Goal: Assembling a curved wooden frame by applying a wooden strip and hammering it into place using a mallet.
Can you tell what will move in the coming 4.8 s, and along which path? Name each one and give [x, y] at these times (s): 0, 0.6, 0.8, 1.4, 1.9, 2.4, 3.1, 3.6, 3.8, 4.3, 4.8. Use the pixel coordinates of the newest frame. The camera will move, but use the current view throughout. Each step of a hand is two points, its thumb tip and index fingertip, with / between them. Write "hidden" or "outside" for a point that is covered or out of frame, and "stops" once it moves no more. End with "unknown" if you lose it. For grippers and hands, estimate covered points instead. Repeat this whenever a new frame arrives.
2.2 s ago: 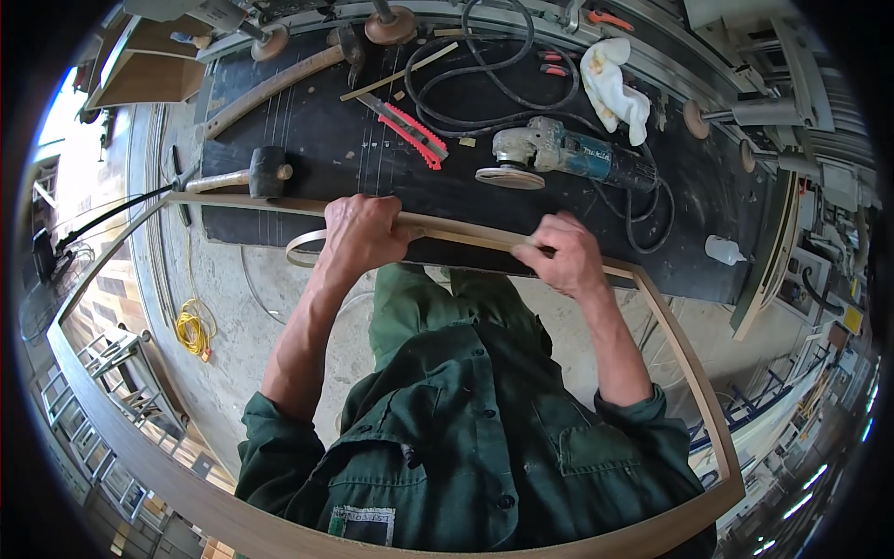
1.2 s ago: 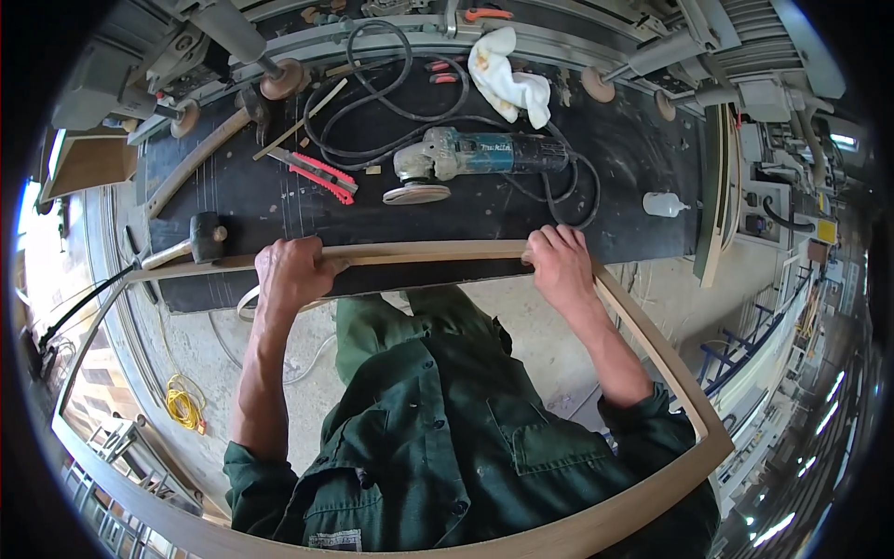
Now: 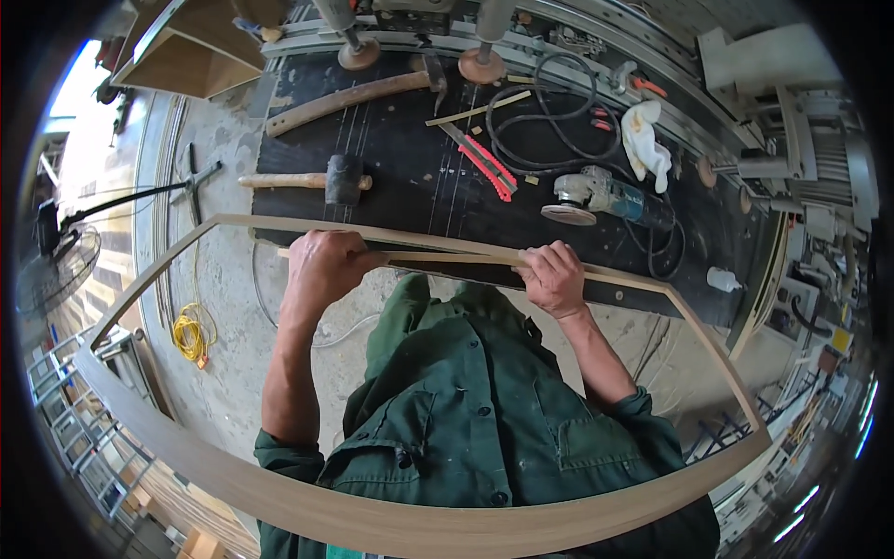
large rectangular wooden frame: [419, 528] [401, 531] [406, 532] [408, 535] [392, 529] [395, 526] [377, 457] [384, 525] [386, 532] [384, 543] [383, 544]
thin wooden edge strip: [447, 257] [444, 251] [446, 251] [446, 250] [427, 247] [464, 252] [404, 232] [444, 265] [439, 263] stops
left hand: [381, 258]/[358, 258] [381, 246]/[363, 246] [381, 245]/[363, 246] [377, 241]/[362, 240] [368, 241]/[364, 238] [373, 239]/[355, 238] [371, 235]/[363, 228] [388, 278]/[365, 275] [376, 269]/[353, 271] [365, 255]/[353, 256] [368, 253]/[354, 251]
right hand: [517, 267]/[525, 256] [524, 262]/[526, 256] [525, 264]/[526, 256] [515, 264]/[526, 260] [396, 241]/[416, 242] [566, 268]/[577, 270] [426, 244]/[426, 234] [528, 271]/[522, 258] stops

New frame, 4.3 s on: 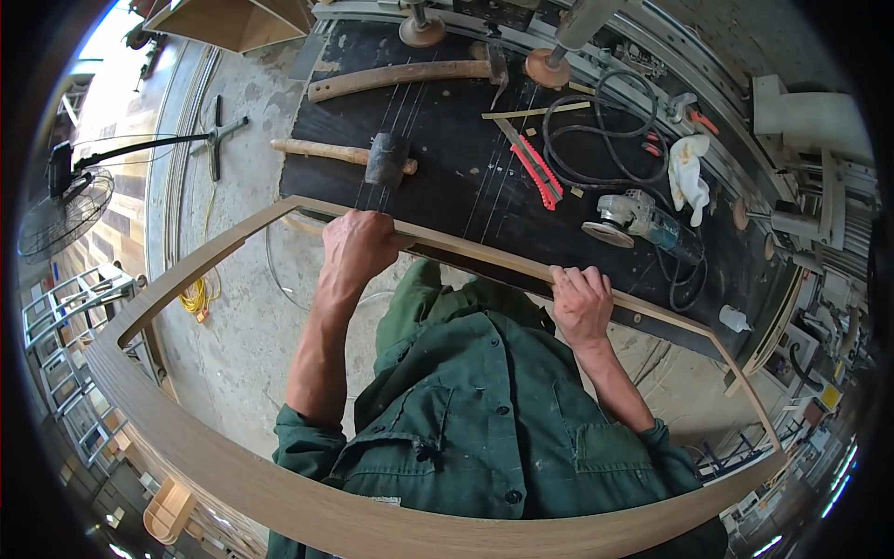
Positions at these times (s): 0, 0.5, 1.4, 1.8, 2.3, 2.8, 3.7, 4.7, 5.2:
large rectangular wooden frame: [377, 531] [377, 532] [365, 501] [383, 469] [370, 396] [379, 405] [356, 466] [345, 464] [354, 316]
thin wooden edge strip: [475, 254] [477, 254] [434, 236] [467, 245] [433, 225] [493, 255] [417, 233] [404, 223] [402, 222]
left hand: [398, 239]/[385, 238] [401, 238]/[386, 234] [401, 238]/[395, 230] [400, 233]/[387, 226] [410, 233]/[397, 226] [431, 242]/[422, 236] [357, 229]/[339, 236] [345, 209]/[347, 204] [361, 211]/[358, 206]
right hand: [558, 283]/[556, 270] [561, 286]/[557, 269] [437, 242]/[442, 237] [536, 269]/[542, 264] [440, 234]/[433, 217] [541, 280]/[538, 265] [448, 244]/[456, 242] [433, 234]/[448, 238] [425, 230]/[442, 230]

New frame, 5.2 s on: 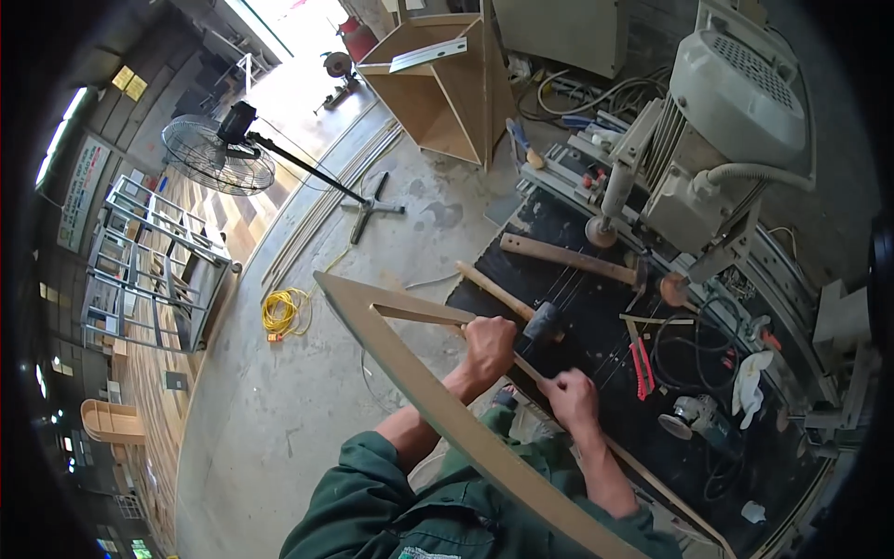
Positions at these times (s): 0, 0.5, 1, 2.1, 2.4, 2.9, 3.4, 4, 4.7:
large rectangular wooden frame: [454, 422] [426, 449] [437, 438] [416, 555] [428, 553] outside [421, 544] [419, 553] outside
thin wooden edge strip: [528, 369] [555, 394] [548, 388] [541, 376] [542, 376] [536, 369] [524, 360] [522, 371] [524, 372]
left hand: [500, 346]/[500, 341] [502, 349]/[495, 336] [498, 346]/[500, 343] [499, 388]/[487, 384] [502, 414]/[503, 407] [508, 395]/[509, 393] [506, 399]/[509, 396] [523, 409]/[523, 404] [528, 414]/[529, 405]
right hand: [543, 382]/[554, 387] [630, 462]/[636, 466] [590, 422]/[599, 427] [550, 380]/[553, 381] [547, 379]/[556, 383] [545, 377]/[552, 381] [529, 367]/[532, 359] [525, 365]/[532, 370] [526, 364]/[537, 373]

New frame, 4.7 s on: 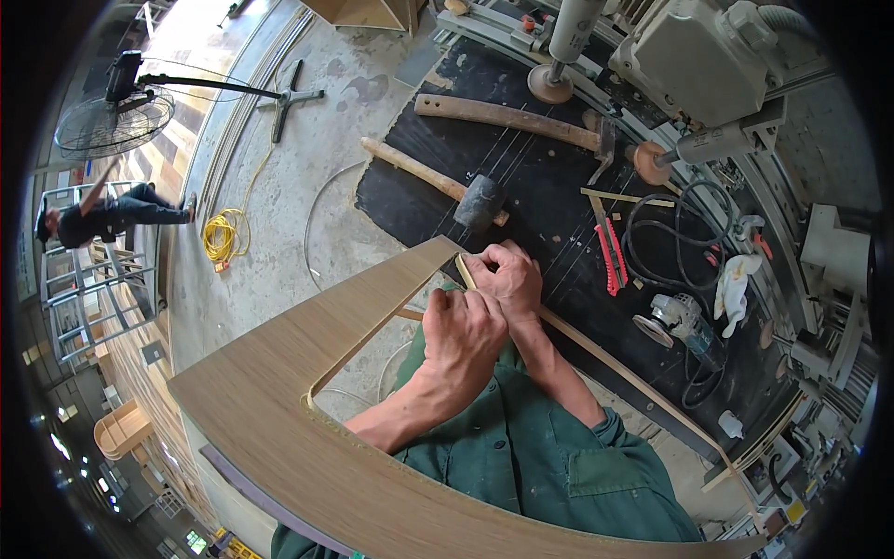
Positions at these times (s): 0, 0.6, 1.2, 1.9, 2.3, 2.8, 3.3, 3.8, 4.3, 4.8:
large rectangular wooden frame: [391, 510] [388, 504] [482, 368] [413, 464] [412, 500] [482, 556] [483, 558] [592, 541] [601, 558] [665, 499]
thin wooden edge strip: [464, 270] [466, 268] [468, 269] [456, 262] [551, 322] [551, 314] [571, 327] [607, 354] [641, 416] [651, 395]
left hand: [474, 325]/[474, 315] [474, 323]/[475, 309] [481, 314]/[475, 298] [472, 312]/[464, 293] [482, 312]/[468, 280] [509, 330]/[516, 271] [131, 399]/[132, 364] outside/[529, 525] outside/[632, 528] [630, 522]/[639, 465]
right hand: [466, 257]/[481, 265] [469, 256]/[485, 264] [472, 259]/[492, 265] [461, 252]/[482, 260] [458, 257]/[471, 257] [476, 271]/[486, 263] [493, 275]/[508, 279] [543, 306]/[552, 310] [621, 362]/[622, 369] [672, 412]/[664, 414]

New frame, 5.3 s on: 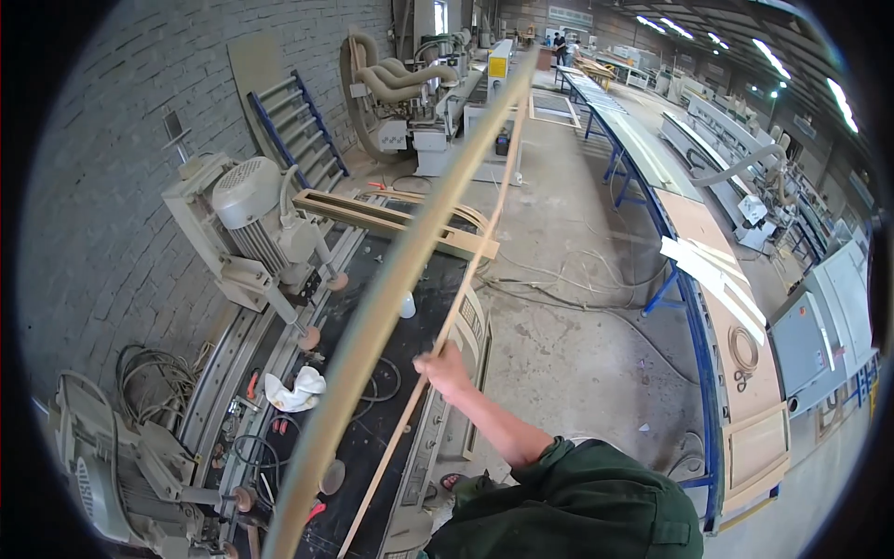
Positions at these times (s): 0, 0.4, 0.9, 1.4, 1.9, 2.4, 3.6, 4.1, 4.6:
large rectangular wooden frame: [391, 286] [337, 299] [142, 415] outside hidden hidden hidden hidden hidden
thin wooden edge strip: [412, 405] [335, 465] outside outside outside [389, 541] [384, 535] [382, 545] [379, 549]
left hand: outside outside outside outside outside outside [378, 552]/[377, 557] outside outside
right hand: [411, 359]/[423, 351] [299, 356]/[319, 302] outside/[159, 526] outside/[205, 523] [371, 512]/[362, 512] [389, 516]/[392, 503] [389, 517]/[393, 510] stops

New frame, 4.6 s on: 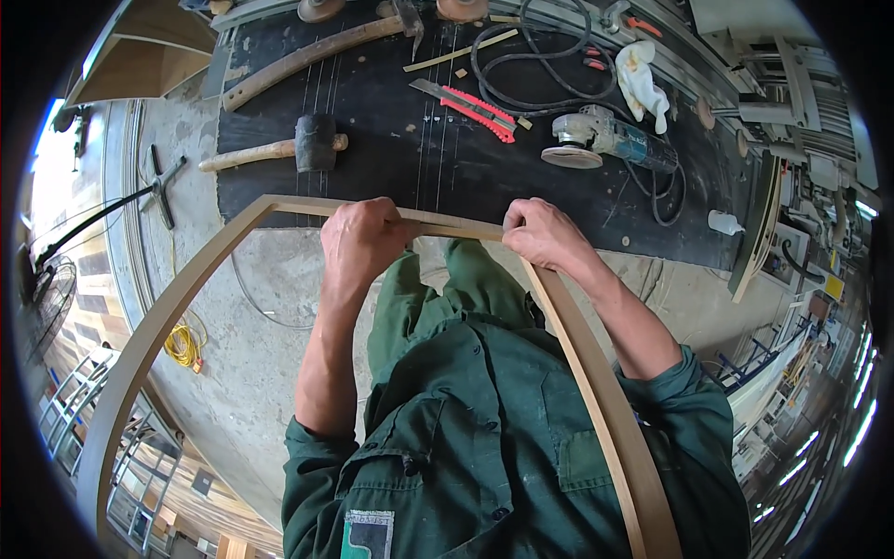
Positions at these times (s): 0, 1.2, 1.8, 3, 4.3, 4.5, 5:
large rectangular wooden frame: [154, 328] [155, 320] [151, 327] [146, 349] [205, 339] [198, 327] [178, 326]
thin wooden edge strip: [458, 232] [461, 232] [457, 231] [459, 232] [430, 224] [420, 206] [402, 209]
left hand: [411, 228]/[393, 223] [410, 229]/[393, 225] [401, 223]/[388, 219] [397, 223]/[390, 221] [217, 385]/[205, 324] [203, 379]/[213, 326] [168, 364]/[197, 315]
right hand: [517, 238]/[516, 235] [515, 237]/[517, 237] [491, 248]/[513, 231] [514, 243]/[515, 239] [566, 217]/[560, 210] [518, 249]/[523, 237] [463, 129]/[477, 95]

